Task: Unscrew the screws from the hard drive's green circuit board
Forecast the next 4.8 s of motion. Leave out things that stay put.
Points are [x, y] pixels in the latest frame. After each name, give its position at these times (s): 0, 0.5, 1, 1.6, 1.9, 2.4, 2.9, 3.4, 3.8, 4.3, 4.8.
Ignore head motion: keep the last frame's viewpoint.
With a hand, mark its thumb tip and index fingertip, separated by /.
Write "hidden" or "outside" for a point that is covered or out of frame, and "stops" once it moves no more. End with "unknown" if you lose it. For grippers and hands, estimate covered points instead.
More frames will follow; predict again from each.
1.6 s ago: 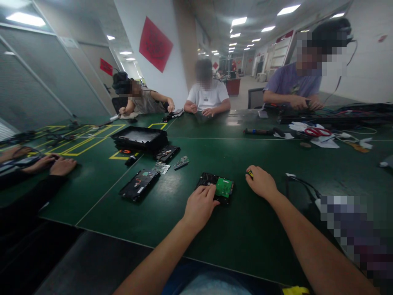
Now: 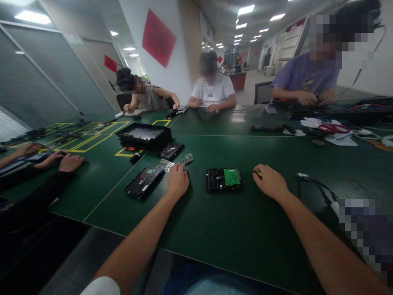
yellow and black screwdriver: [259, 174] [259, 173] [260, 173] [259, 174] [259, 174] [258, 172] [263, 167] [260, 169] stops
left hand: [185, 171]/[186, 165] [183, 171]/[182, 165] [228, 157]/[229, 155] [231, 156]/[232, 156] [234, 156]/[234, 155] [239, 155]/[238, 159] [255, 157]/[256, 159] [251, 161]/[252, 163] [248, 160]/[250, 164] [225, 159]/[225, 160] [223, 182]/[222, 169]
right hand: [254, 173]/[255, 171] [255, 173]/[255, 171] [255, 173]/[256, 171] [255, 172]/[256, 171] [255, 172]/[256, 171] [255, 171]/[255, 169] [257, 163]/[256, 160] [253, 165]/[252, 163] [253, 166]/[250, 164] [253, 166]/[253, 166] [253, 167]/[252, 167]

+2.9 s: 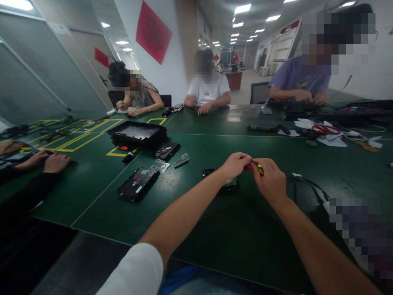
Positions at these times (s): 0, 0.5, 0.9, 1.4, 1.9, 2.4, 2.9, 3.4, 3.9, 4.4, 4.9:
black hard drive with green circuit board: [223, 183] [223, 183] [223, 183] [223, 183] [222, 180] [223, 182] [229, 190] stops
yellow and black screwdriver: [260, 168] [257, 170] [255, 171] [256, 171] [255, 171] [267, 167] [252, 177] stops
left hand: [252, 158]/[252, 160] [247, 162]/[249, 164] [245, 161]/[247, 165] [221, 159]/[222, 160] [220, 182]/[218, 170] [229, 197]/[224, 169] [228, 208]/[231, 177] [227, 207]/[230, 186] [225, 204]/[229, 191] stops
right hand: [253, 164]/[252, 161] [250, 166]/[248, 164] [249, 167]/[247, 165] [250, 167]/[249, 166] [249, 167]/[249, 168] [256, 162]/[258, 163] [241, 176]/[243, 176] stops

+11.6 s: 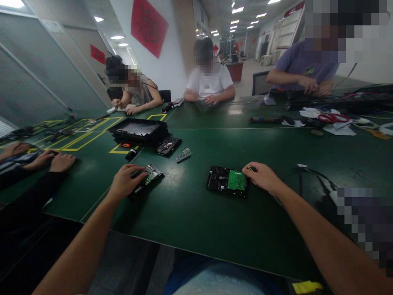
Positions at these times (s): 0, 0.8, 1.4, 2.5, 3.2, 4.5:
small loose circuit board: [150, 174] [152, 173] [193, 139] [208, 132] stops
black hard drive: [144, 183] [147, 179] [187, 142] [203, 134] stops
left hand: [147, 173]/[144, 170] [154, 187]/[151, 168] [194, 148]/[192, 134] [207, 140]/[207, 133] [245, 203]/[242, 168] [233, 185]/[232, 172]
right hand: [243, 169]/[243, 172] [243, 170]/[243, 172] [244, 170]/[243, 172] [244, 169]/[244, 171] [245, 170]/[244, 171] [249, 168]/[246, 163]

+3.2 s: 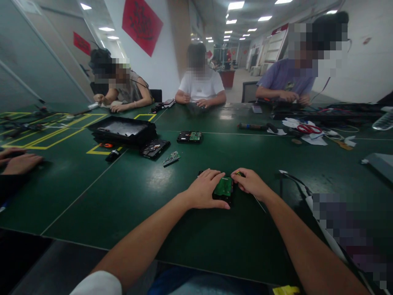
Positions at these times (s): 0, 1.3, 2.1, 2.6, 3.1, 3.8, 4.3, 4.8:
black hard drive with green circuit board: [216, 188] [216, 187] [215, 189] [219, 193] stops
yellow and black screwdriver: [240, 175] [243, 179] [248, 164] [251, 161] [249, 159] stops
left hand: [230, 209]/[229, 173] [219, 191]/[219, 177] [219, 192]/[217, 172] [222, 187]/[218, 173] [224, 192]/[225, 170] [223, 193]/[224, 170] [222, 191]/[222, 174] [226, 217]/[225, 189]
right hand: [232, 175]/[231, 176] [235, 174]/[233, 168] [242, 164]/[244, 151] [244, 163]/[248, 150] [245, 163]/[251, 147] [239, 165]/[250, 147] stops

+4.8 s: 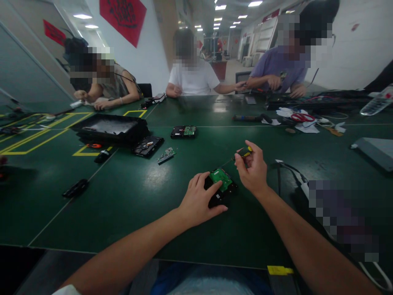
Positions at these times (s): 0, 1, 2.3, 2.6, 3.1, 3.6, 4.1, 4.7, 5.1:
yellow and black screwdriver: [244, 152] [248, 152] [238, 154] stops
left hand: [226, 210]/[223, 182] [215, 203]/[224, 187] stops
right hand: [237, 157]/[246, 141] [239, 156]/[249, 140] [233, 158]/[237, 142] stops

